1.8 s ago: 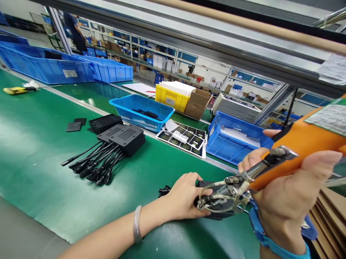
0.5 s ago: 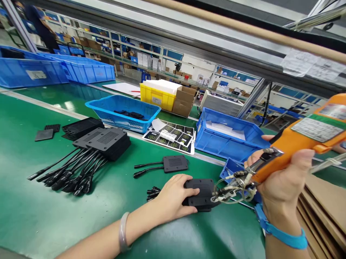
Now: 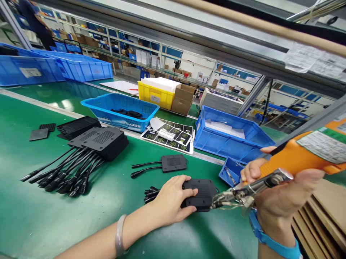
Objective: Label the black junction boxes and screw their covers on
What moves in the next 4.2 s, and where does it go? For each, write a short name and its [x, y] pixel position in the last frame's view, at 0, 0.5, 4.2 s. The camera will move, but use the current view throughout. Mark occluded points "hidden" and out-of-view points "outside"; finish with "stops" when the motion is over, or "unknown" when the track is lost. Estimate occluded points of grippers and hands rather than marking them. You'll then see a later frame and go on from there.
orange electric screwdriver: [295, 158] hidden [256, 116]

